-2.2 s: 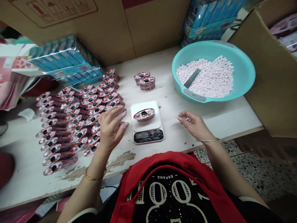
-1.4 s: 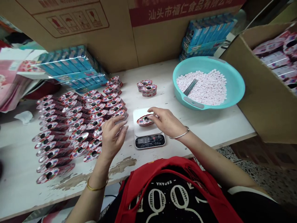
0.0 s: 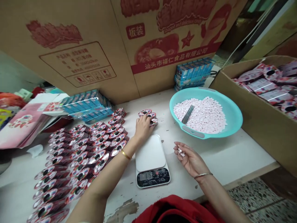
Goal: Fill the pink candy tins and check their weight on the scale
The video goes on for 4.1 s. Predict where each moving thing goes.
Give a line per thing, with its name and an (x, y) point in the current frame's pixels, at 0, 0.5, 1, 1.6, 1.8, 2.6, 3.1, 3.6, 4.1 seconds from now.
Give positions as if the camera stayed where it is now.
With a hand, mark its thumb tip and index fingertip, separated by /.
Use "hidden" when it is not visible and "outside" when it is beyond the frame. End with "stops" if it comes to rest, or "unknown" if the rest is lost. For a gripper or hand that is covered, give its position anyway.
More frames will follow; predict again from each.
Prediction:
pink oval candy tin: (151, 121) (145, 116) stops
pink oval candy tin: (119, 113) (119, 113) (120, 114) (151, 150) (147, 152) stops
handful of pale pink candies: (181, 152) (176, 153) (191, 130) (177, 152) (179, 156) (144, 153) (149, 151) (153, 149) (157, 146)
left hand: (154, 124)/(151, 118) (151, 118)/(147, 104) (122, 111)/(120, 111) (154, 155)/(152, 146) (144, 155)/(141, 141) (128, 170)/(129, 164) (130, 170)/(131, 163) stops
right hand: (177, 146)/(176, 143) (173, 147)/(172, 144) (190, 123)/(188, 120) (174, 152)/(174, 146) (175, 155)/(175, 148) (144, 151)/(143, 146) (141, 153)/(140, 147) (144, 155)/(139, 147) (154, 142)/(152, 140)

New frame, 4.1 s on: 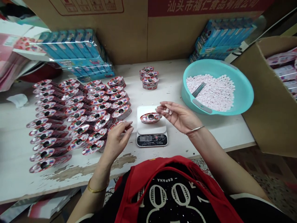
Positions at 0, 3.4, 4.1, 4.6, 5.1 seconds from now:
pink oval candy tin: (151, 118) (151, 118) (151, 118) (151, 90) (151, 90)
handful of pale pink candies: (167, 111) hidden hidden hidden (184, 130)
left hand: (132, 129)/(133, 124) (182, 59)/(176, 67) (151, 118)/(151, 115) (130, 131)/(132, 128) (137, 124)/(139, 121)
right hand: (165, 106)/(162, 104) (181, 115)/(176, 118) (176, 123)/(171, 125) (162, 109)/(159, 101) (184, 123)/(181, 124)

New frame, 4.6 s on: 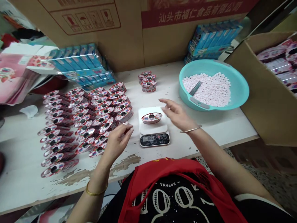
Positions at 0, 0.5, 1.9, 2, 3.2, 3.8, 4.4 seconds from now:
pink oval candy tin: hidden hidden (123, 128) (122, 127) (150, 117) stops
handful of pale pink candies: hidden (184, 127) (171, 125) (172, 126) hidden hidden hidden
left hand: (132, 130)/(134, 128) (139, 123)/(140, 121) (122, 130)/(121, 129) (124, 131)/(121, 129) (133, 136)/(133, 133) (127, 132)/(128, 129) (127, 128)/(129, 127)
right hand: (161, 107)/(158, 101) (184, 120)/(181, 121) (169, 124)/(168, 122) (170, 125)/(171, 122) (152, 115)/(150, 117) (163, 101)/(160, 98) (200, 100)/(202, 98)

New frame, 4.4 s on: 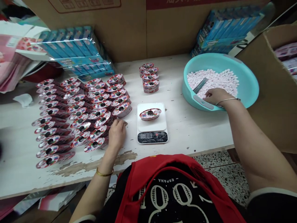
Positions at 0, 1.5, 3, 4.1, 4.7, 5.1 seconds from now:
left hand: (124, 124)/(127, 123) (129, 128)/(130, 128) (130, 127)/(131, 127) (132, 126)/(134, 127) (136, 123)/(135, 114) (138, 120)/(139, 113)
right hand: (203, 99)/(205, 97) (181, 101)/(179, 103) (179, 100)/(180, 100) (208, 102)/(209, 103) (213, 95)/(212, 94) (216, 89)/(218, 88)

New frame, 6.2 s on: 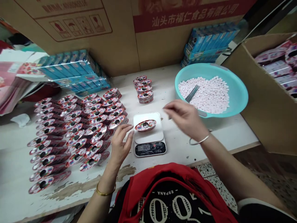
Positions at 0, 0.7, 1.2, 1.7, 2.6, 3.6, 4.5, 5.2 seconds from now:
pink oval candy tin: (145, 126) (145, 126) (146, 126) (146, 126) (149, 105) (147, 104) stops
pink oval candy tin: (118, 122) (118, 122) (118, 122) (118, 122) (118, 122) (146, 123) (146, 127) (146, 127)
left hand: (132, 132)/(134, 128) (133, 132)/(135, 128) (143, 132)/(141, 122) (133, 129)/(132, 121) (152, 108)/(151, 100) (142, 127)/(144, 126) (136, 141)/(139, 139) (133, 143)/(132, 138)
right hand: (166, 111)/(165, 112) (184, 104)/(184, 103) (202, 100)/(204, 102) (201, 102)/(203, 103) (201, 102)/(199, 103) (194, 107)/(198, 101) (206, 94)/(207, 90) (149, 124)/(147, 126)

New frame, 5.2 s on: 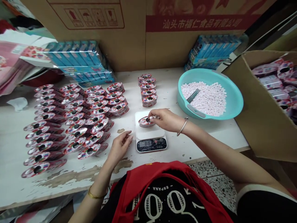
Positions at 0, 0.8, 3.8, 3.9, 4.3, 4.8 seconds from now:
right hand: (151, 118)/(149, 120) (165, 114)/(165, 112) unknown

